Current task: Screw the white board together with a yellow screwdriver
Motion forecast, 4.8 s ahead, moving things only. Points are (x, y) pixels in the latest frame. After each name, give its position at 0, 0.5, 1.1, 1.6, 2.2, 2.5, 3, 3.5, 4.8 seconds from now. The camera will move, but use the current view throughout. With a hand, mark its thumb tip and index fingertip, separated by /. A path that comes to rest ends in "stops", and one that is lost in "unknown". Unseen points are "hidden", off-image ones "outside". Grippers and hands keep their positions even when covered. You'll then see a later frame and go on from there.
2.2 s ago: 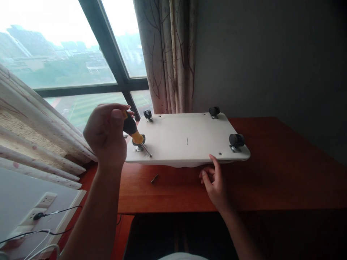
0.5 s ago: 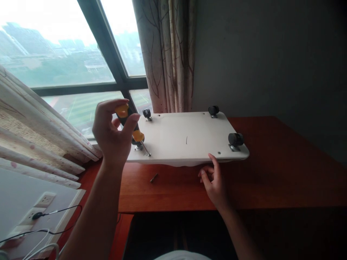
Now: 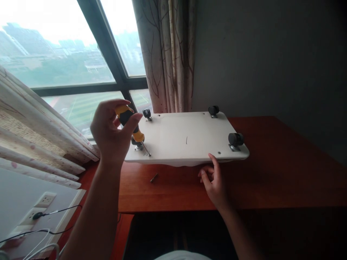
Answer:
yellow and black screwdriver: (134, 131) (135, 131) (135, 131) (135, 132) (137, 131) (134, 130) (134, 131) (134, 131) (133, 85)
small metal screw: (154, 178) (154, 178) (154, 178) (154, 178) (154, 178) (154, 178) (154, 178) (154, 178) (166, 117)
left hand: (143, 117)/(129, 103) (139, 117)/(126, 103) (128, 115)/(126, 102) (128, 117)/(124, 103) (134, 121)/(131, 104) (141, 122)/(126, 103) (135, 123)/(127, 105) (133, 123)/(128, 107) (131, 79)/(124, 65)
right hand: (203, 172)/(208, 155) (203, 172)/(209, 155) (203, 172)/(209, 155) (203, 172)/(209, 155) (203, 172)/(209, 155) (203, 172)/(209, 155) (203, 172)/(209, 155) (203, 172)/(209, 155) (167, 112)/(164, 112)

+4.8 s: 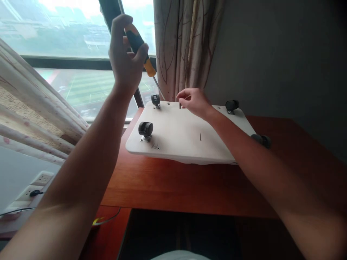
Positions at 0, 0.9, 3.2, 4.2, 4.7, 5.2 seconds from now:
yellow and black screwdriver: (144, 58) (159, 67) (168, 72) stops
small metal screw: (180, 105) (168, 102) stops
left hand: (143, 50)/(136, 25) (162, 62)/(157, 39) (174, 61)/(172, 51) (169, 62)/(172, 49) (168, 65)/(172, 47) (170, 59)/(171, 49)
right hand: (180, 100)/(176, 99) (187, 91)/(184, 88) (258, 126)/(255, 126) (200, 160)/(189, 148) (201, 158)/(191, 152) (201, 158)/(191, 153)

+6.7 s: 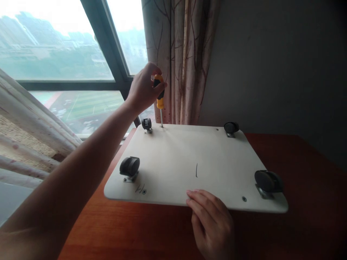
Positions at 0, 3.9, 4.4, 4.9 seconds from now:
left hand: (165, 84)/(164, 76) (159, 93)/(159, 77) (158, 93)/(159, 80) (159, 92)/(158, 81)

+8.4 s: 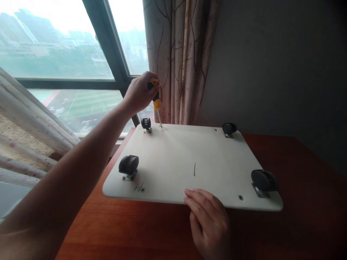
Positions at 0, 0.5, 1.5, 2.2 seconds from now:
yellow and black screwdriver: (156, 101) (159, 101) (160, 101) (231, 214)
left hand: (159, 90)/(162, 80) (165, 93)/(163, 84) (168, 93)/(166, 82) outside
right hand: (198, 209)/(184, 201) (198, 208)/(184, 200) (199, 209)/(184, 202) (252, 231)/(228, 206)

